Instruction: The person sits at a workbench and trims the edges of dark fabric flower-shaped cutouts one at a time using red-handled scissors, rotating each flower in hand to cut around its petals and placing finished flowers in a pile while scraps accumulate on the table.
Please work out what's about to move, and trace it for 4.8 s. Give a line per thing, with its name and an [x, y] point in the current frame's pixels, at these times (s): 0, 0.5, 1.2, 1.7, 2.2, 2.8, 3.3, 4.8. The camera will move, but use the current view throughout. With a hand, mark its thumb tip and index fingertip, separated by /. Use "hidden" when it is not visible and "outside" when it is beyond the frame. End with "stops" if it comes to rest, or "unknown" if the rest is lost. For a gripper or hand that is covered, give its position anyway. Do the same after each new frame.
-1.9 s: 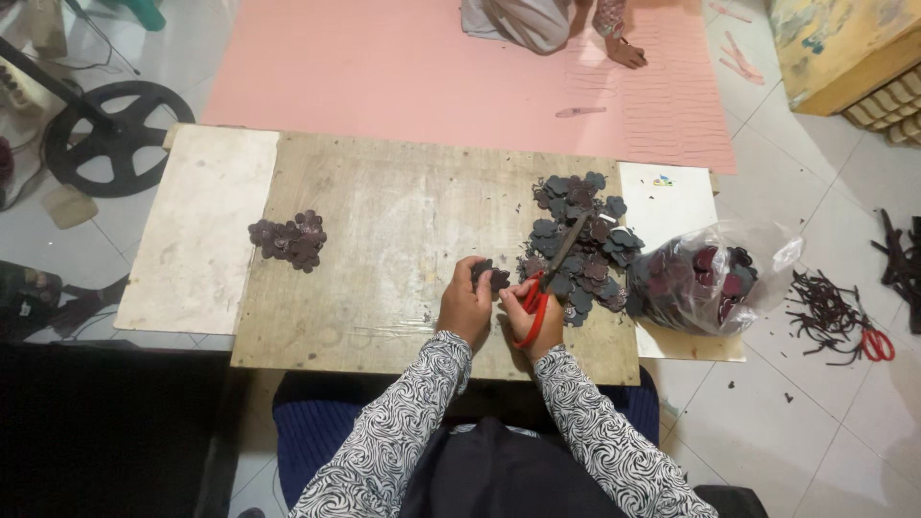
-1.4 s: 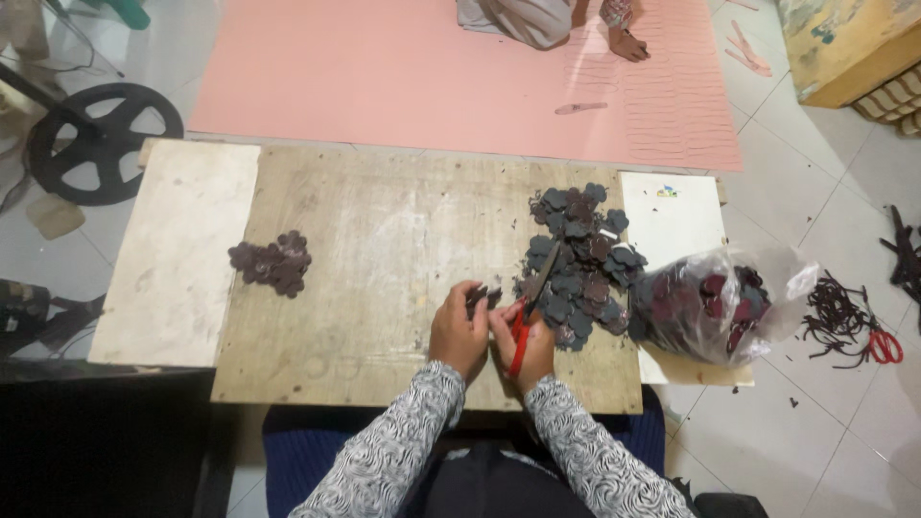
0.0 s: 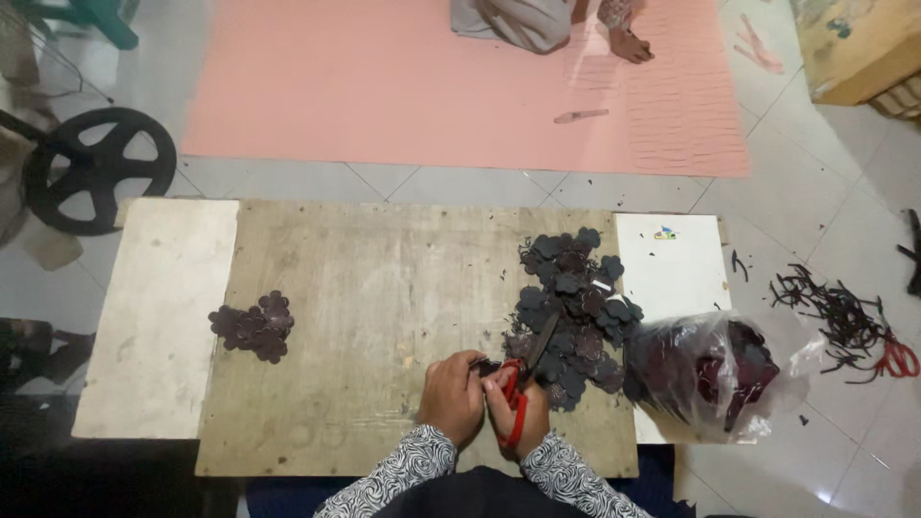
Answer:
red-handled scissors: [524, 377] [521, 337] [529, 334] [532, 338] [583, 348] [580, 317] [582, 356] [498, 442]
dark flower cutout with white outline: [485, 368] [479, 338] [471, 331] [443, 325] [452, 338] [467, 361] [482, 381] [470, 396]
left hand: [473, 373]/[477, 354] [476, 341]/[479, 328] [478, 331]/[474, 316] [442, 322]/[451, 302] [511, 335]/[516, 312] [461, 375]/[459, 357] [463, 402]/[460, 374] [462, 407]/[457, 394]
right hand: [486, 377]/[497, 381] [486, 342]/[498, 344] [487, 334]/[499, 339] [492, 336]/[498, 345] [545, 336]/[544, 349] [523, 347]/[529, 349] [507, 390]/[529, 379] outside/[465, 436]

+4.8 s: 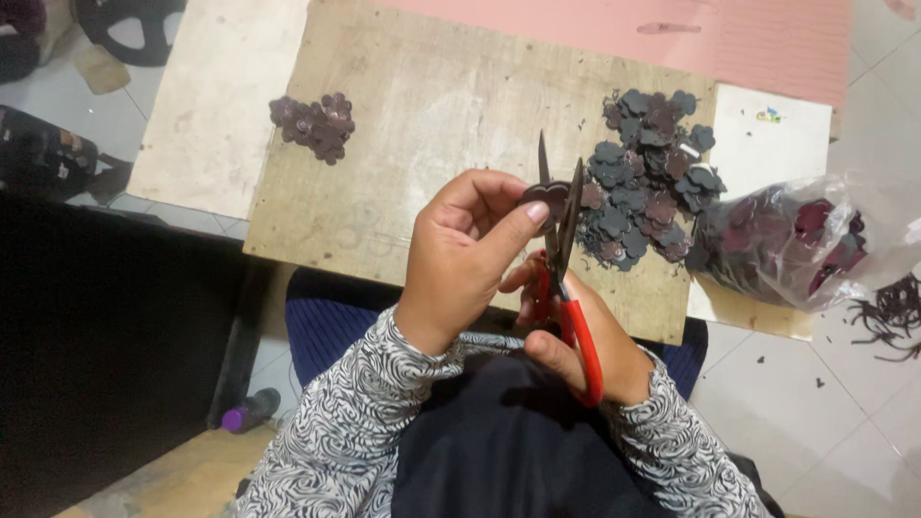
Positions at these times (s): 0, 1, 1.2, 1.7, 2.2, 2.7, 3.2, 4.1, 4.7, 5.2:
red-handled scissors: [557, 266] [552, 268] [551, 270] [542, 274] [537, 279] [540, 278] [541, 273] [551, 272] [554, 263] [553, 261]
dark flower cutout with white outline: [545, 200] [543, 204] [541, 204] [531, 209] [529, 222] [531, 220] [534, 217] [543, 208] [552, 202] [548, 200]
left hand: [535, 209]/[530, 198] [529, 217]/[519, 205] [522, 213]/[517, 200] [517, 224]/[506, 177] [510, 231]/[487, 168] [511, 227]/[482, 166] [514, 226]/[487, 170] [528, 227]/[498, 182] [538, 224]/[506, 185] [532, 219]/[501, 181]
right hand: [530, 346]/[515, 269] [534, 343]/[503, 276] [539, 341]/[496, 278] [536, 346]/[499, 294] [544, 345]/[506, 310] [562, 340]/[511, 312] [558, 335]/[510, 309] [557, 341]/[508, 283] [548, 326]/[516, 281] [554, 320]/[522, 292]

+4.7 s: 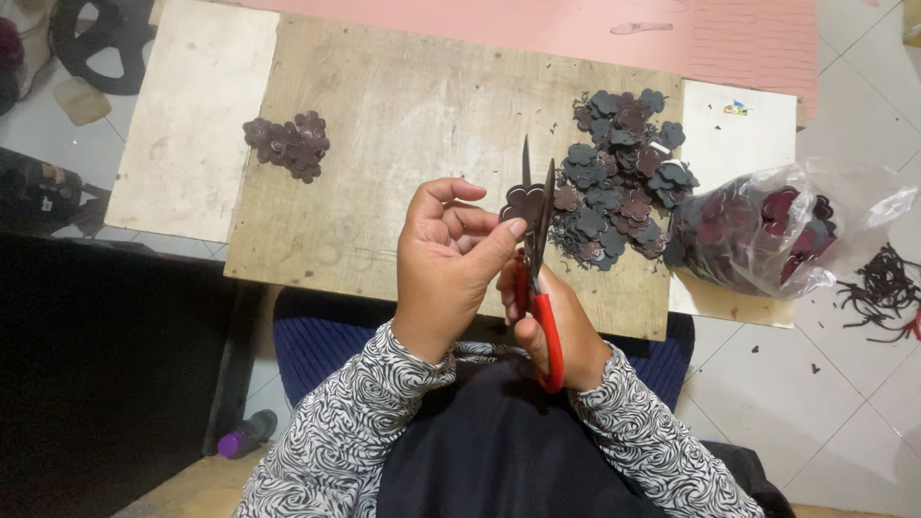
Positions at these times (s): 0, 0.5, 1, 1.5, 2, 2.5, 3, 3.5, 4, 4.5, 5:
dark flower cutout with white outline: [525, 206] [521, 205] [514, 210] [512, 215] [512, 225] [520, 237] [529, 238] [525, 245] [530, 244] [525, 248] [526, 252]
left hand: [513, 228]/[479, 192] [507, 224]/[474, 189] [503, 229]/[473, 186] [504, 224]/[496, 209] [510, 234]/[505, 225] [517, 244]/[509, 238] [520, 244]/[525, 239] [526, 253]/[520, 250] stops
right hand: [527, 330]/[499, 286] [533, 322]/[505, 296] [530, 327]/[502, 298] [529, 333]/[500, 301] [544, 342]/[488, 277] [551, 346]/[492, 284] [556, 340]/[496, 280] [557, 343]/[494, 292] stops

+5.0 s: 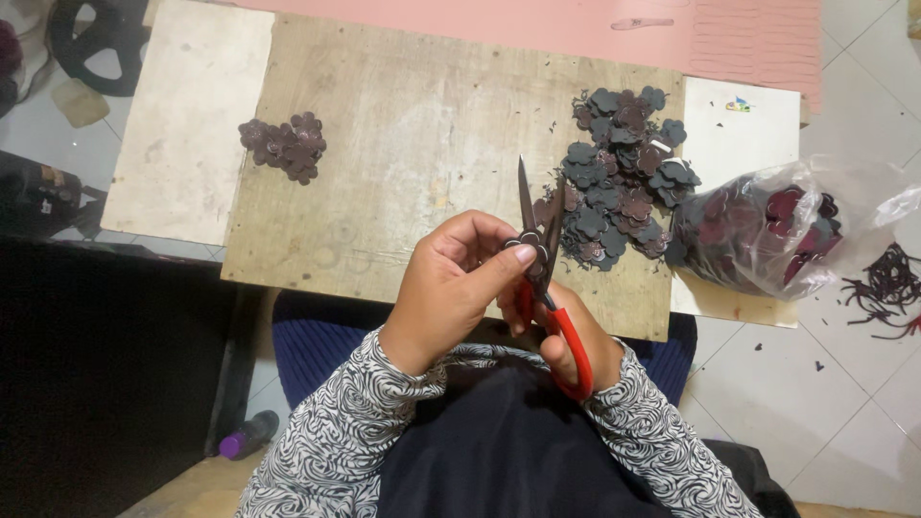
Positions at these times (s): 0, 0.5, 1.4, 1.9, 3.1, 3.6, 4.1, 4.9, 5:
red-handled scissors: [541, 283] [542, 277] [549, 279] [545, 280] [547, 273] [550, 271] [530, 276] [530, 268] [530, 267]
dark flower cutout with white outline: [525, 253] [532, 246] [543, 255] [541, 252] [522, 244] [510, 234] [486, 218] [509, 201] [509, 204]
left hand: [524, 252]/[519, 249] [524, 244]/[524, 243] [535, 252]/[530, 251] [529, 253]/[526, 247] [512, 245]/[514, 237] [511, 240]/[507, 224] [484, 224]/[496, 212] [498, 212]/[492, 199] [494, 212]/[492, 200]
right hand: [560, 353]/[496, 296] [549, 340]/[503, 297] [560, 355]/[504, 296] [552, 349]/[502, 293] [557, 331]/[509, 294] [554, 325]/[507, 274] [530, 338]/[494, 290] [528, 326]/[496, 282] [531, 326]/[499, 273]

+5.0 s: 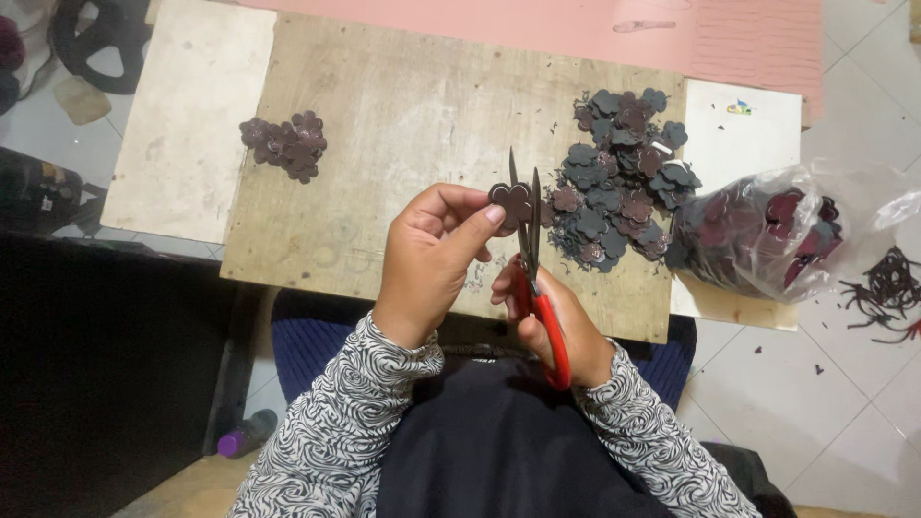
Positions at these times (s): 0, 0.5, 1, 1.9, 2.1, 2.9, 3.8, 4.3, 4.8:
dark flower cutout with white outline: [509, 204] [517, 215] [523, 213] [510, 214] [510, 214] [507, 223] [518, 237] [519, 252] [522, 254]
left hand: [495, 212]/[492, 201] [507, 229]/[493, 212] [512, 230]/[496, 220] [503, 227]/[487, 214] [502, 225]/[486, 212] [503, 227]/[486, 199] [512, 239]/[505, 231] [514, 252]/[512, 242] [515, 251]/[508, 248]
right hand: [531, 327]/[499, 273] [530, 337]/[495, 286] [534, 334]/[493, 281] [535, 325]/[501, 306] [533, 323]/[499, 304] [539, 330]/[491, 294] [551, 339]/[492, 292] [553, 338]/[491, 293] [560, 341]/[489, 292]

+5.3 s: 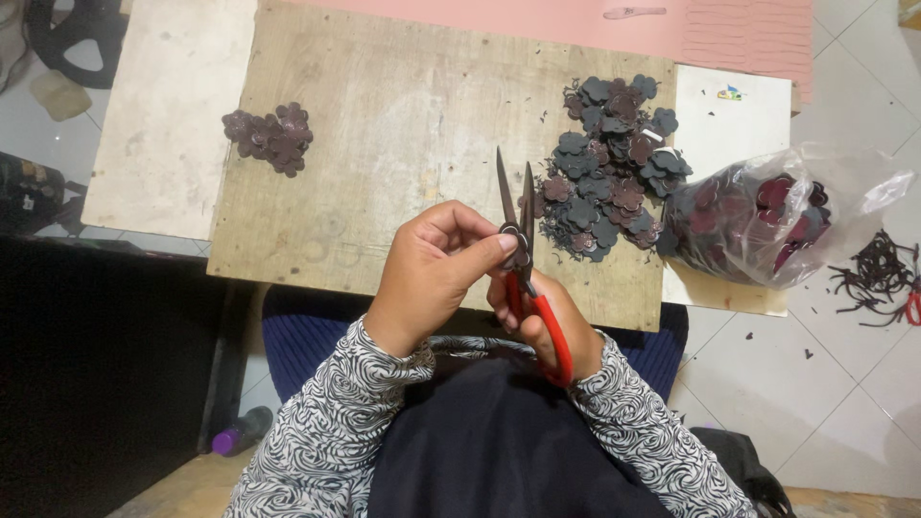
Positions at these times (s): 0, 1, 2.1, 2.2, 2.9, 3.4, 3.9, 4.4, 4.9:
red-handled scissors: [524, 269] [547, 247] [515, 270] stops
dark flower cutout with white outline: [512, 243] [496, 222] [494, 214] [495, 214] [498, 218] [500, 222] [500, 219] [499, 218] [507, 220]
left hand: [503, 241]/[497, 242] [496, 228]/[494, 211] [489, 225]/[476, 202] [488, 229]/[475, 207] [478, 231]/[454, 182] [476, 231]/[448, 178] [477, 229]/[447, 186] [476, 227]/[446, 189] [486, 232]/[455, 201]
right hand: [537, 326]/[482, 281] [558, 294]/[506, 276] [522, 329]/[480, 287] [525, 330]/[480, 278] [523, 333]/[476, 284] [522, 336]/[479, 298] [525, 331]/[483, 304] [521, 330]/[490, 306] [528, 330]/[482, 283]

